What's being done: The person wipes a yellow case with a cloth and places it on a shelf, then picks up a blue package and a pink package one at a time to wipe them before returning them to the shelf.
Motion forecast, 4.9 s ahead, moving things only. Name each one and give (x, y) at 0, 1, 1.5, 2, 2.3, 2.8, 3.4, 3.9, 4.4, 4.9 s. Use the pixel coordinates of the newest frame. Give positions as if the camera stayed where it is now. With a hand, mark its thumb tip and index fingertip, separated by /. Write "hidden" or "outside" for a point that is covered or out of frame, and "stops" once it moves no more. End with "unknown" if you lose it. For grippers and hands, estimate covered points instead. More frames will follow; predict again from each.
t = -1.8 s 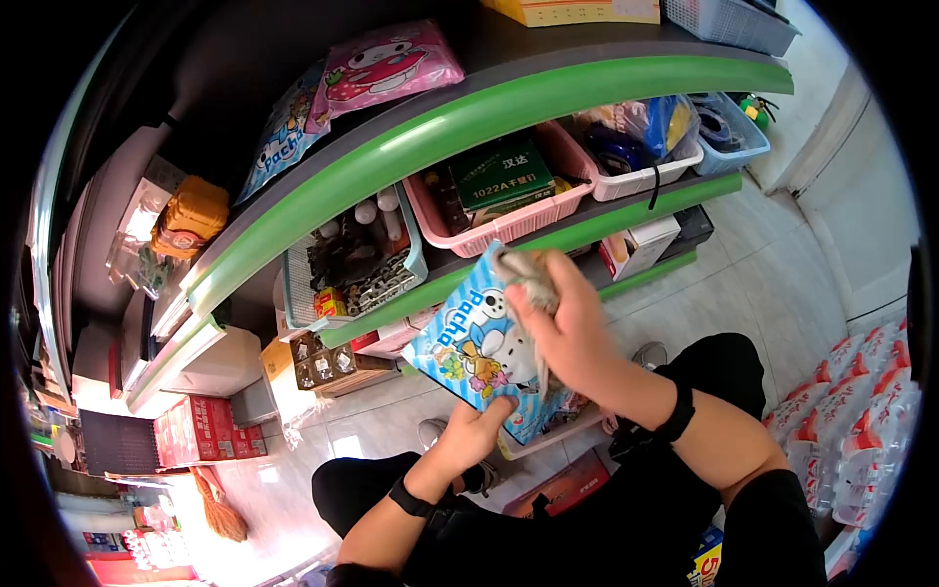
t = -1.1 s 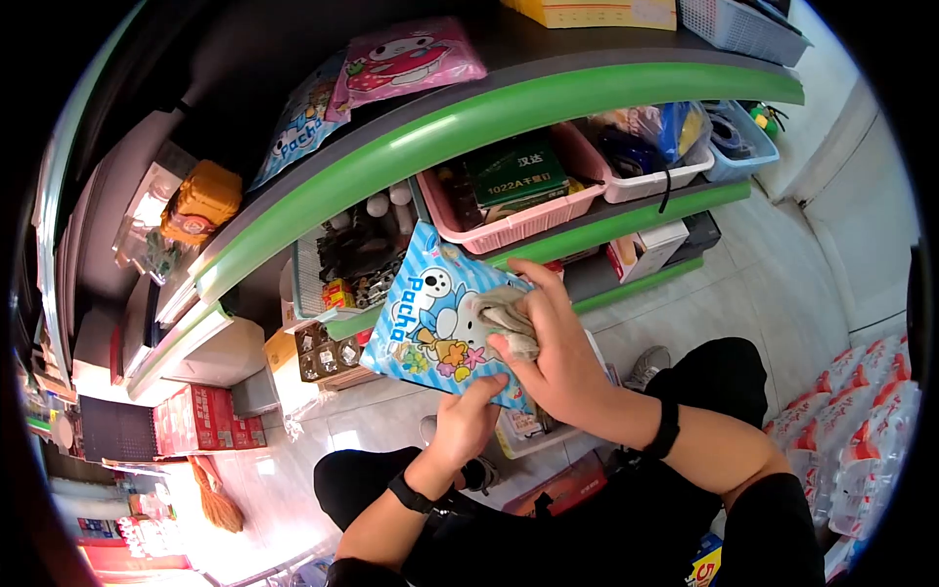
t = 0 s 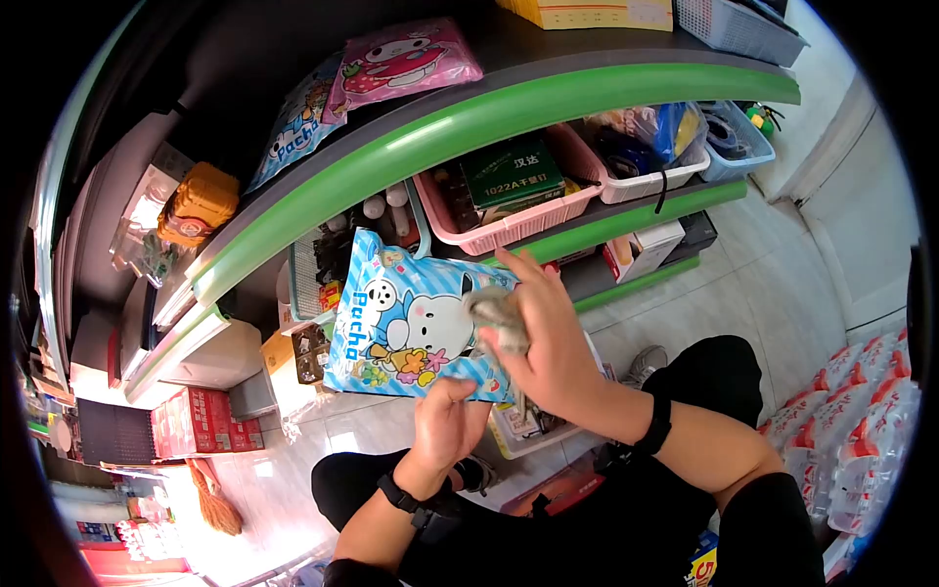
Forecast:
blue striped cartoon package: (428, 323) (414, 318) (373, 307) (433, 306) (401, 302) (370, 308) (404, 310) (452, 268) (384, 345) (442, 349)
beige wiping cloth: (499, 316) (462, 352) (456, 427) (448, 366) (450, 389) (519, 381) (522, 395) (543, 348) (517, 402) (550, 317)
left hand: (466, 382)/(486, 332) (405, 340)/(476, 314) (339, 320)/(397, 276) (382, 348)/(469, 319) (375, 324)/(432, 300) (415, 363)/(396, 296) (454, 374)/(439, 316) (387, 331)/(390, 277) (315, 330)/(408, 279) (390, 325)/(470, 296)
right hand: (486, 333)/(515, 306) (479, 380)/(475, 346) (475, 442)/(466, 414) (474, 389)/(456, 359) (494, 405)/(472, 383) (498, 308)/(484, 337) (483, 353)/(476, 356) (511, 329)/(509, 312) (488, 394)/(483, 383) (559, 236)/(558, 237)

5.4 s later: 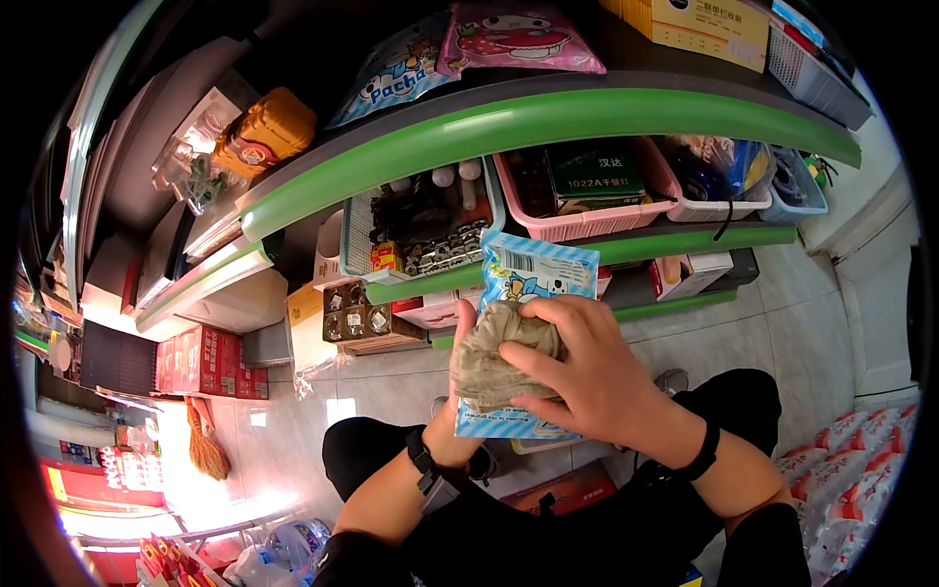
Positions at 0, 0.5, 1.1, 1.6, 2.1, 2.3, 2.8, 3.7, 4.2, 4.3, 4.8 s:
blue striped cartoon package: (531, 291) (525, 320) (531, 360) (493, 313) (505, 322) (500, 320) (507, 334) (470, 307) (540, 307) (539, 395) (555, 353)
beige wiping cloth: (499, 357) (495, 396) (534, 299) (481, 422) (475, 400) (460, 444) (538, 304) (475, 428) (508, 358) (519, 333) (590, 272)
left hand: (451, 298)/(537, 295) (436, 302)/(544, 296) (474, 330)/(535, 305) (435, 281)/(534, 272) (444, 300)/(525, 293) (446, 297)/(531, 288) (444, 290)/(517, 277) (376, 285)/(489, 251) (518, 360)/(560, 346) (524, 352)/(569, 350) (513, 329)/(574, 331)
right hand: (525, 400)/(509, 352) (517, 416)/(505, 392) (550, 330)/(561, 293) (518, 435)/(512, 405) (498, 431)/(491, 397) (493, 470)/(482, 443) (549, 346)/(564, 297) (533, 454)/(512, 415) (536, 389)/(528, 349) (543, 364)/(542, 324) (592, 286)/(605, 255)

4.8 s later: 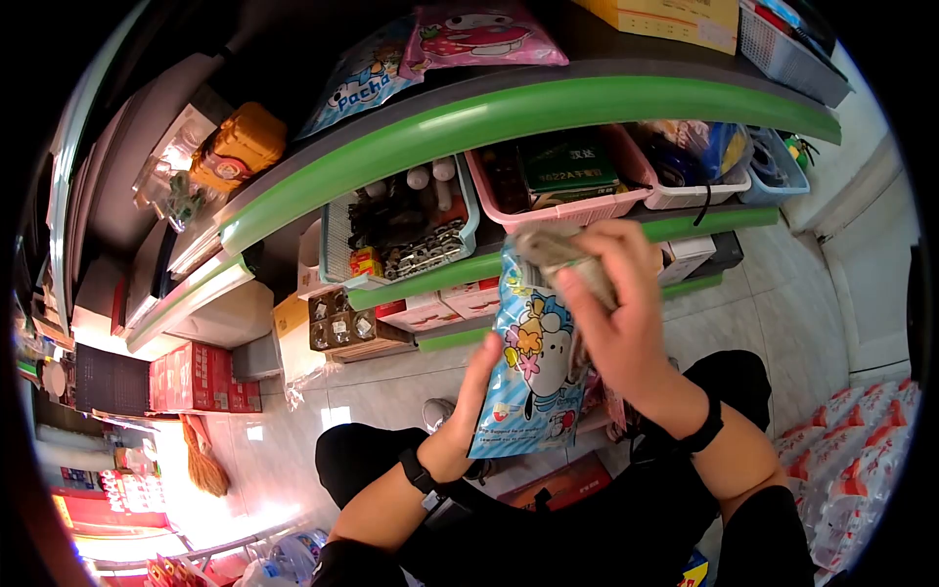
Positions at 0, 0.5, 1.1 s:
blue striped cartoon package: (534, 348) (532, 376) (523, 366)
beige wiping cloth: (562, 264) (520, 326) (523, 321)
left hand: (489, 326)/(553, 324) (546, 405)/(559, 374) (535, 394)/(541, 335)
right hand: (564, 278)/(575, 246) (534, 340)/(536, 306) (520, 323)/(525, 290)

